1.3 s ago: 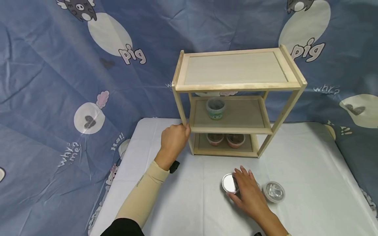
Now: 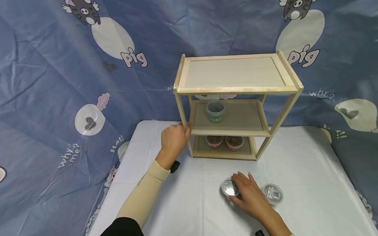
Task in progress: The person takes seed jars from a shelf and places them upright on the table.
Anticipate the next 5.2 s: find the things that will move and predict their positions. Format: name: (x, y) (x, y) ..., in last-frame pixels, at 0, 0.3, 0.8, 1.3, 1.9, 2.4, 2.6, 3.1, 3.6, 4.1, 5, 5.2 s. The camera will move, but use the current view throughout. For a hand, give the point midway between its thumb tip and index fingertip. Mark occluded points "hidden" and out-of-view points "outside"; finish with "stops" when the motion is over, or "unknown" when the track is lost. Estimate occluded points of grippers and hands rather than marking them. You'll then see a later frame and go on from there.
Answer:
right hand: (226, 188) (226, 175) (234, 153) (237, 135) (233, 119) (224, 110) (221, 110) (216, 109) (213, 110) (214, 111) (215, 116) (216, 116)

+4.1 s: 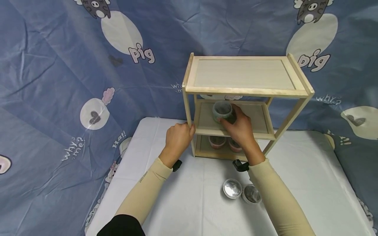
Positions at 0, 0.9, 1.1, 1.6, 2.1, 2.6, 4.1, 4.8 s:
green-label seed jar: (223, 111) (225, 115) (226, 116) (227, 123) (225, 135) (224, 147) (210, 178) (208, 183)
right hand: (220, 111) (222, 116) (223, 117) (223, 124) (222, 136) (221, 149) (209, 178) (207, 182)

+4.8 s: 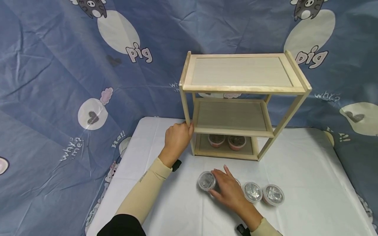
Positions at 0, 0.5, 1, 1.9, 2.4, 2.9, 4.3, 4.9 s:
right hand: (206, 181) (210, 183) (213, 182) (211, 184) (219, 172) (228, 159) (230, 138) (232, 138)

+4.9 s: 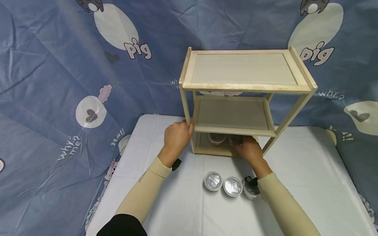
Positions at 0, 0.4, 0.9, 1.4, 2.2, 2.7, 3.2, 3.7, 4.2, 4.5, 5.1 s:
red-label seed jar: (237, 140) (237, 140) (237, 140) (236, 142) (226, 149) (212, 155) (203, 159) (195, 164) (192, 169) (192, 171) (192, 172)
right hand: (233, 137) (233, 137) (232, 136) (232, 140) (223, 148) (208, 153) (199, 158) (191, 163) (188, 167) (188, 169) (188, 172)

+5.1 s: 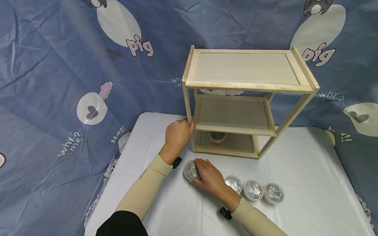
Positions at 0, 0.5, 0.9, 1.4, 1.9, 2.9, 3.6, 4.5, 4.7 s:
right hand: (189, 170) (189, 171) (190, 171) (194, 163) (202, 155) (212, 138) (211, 134) stops

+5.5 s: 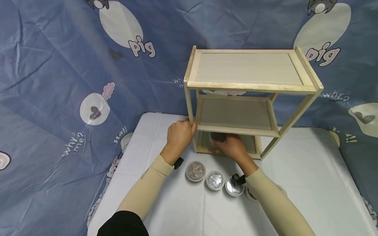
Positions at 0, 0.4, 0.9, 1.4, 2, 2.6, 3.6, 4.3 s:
red-label seed jar: (219, 137) (215, 141) (204, 149) (194, 153) (185, 160) (178, 168) (175, 176) (176, 176)
right hand: (213, 134) (211, 139) (200, 148) (189, 151) (175, 158) (171, 169) (171, 174) (172, 173)

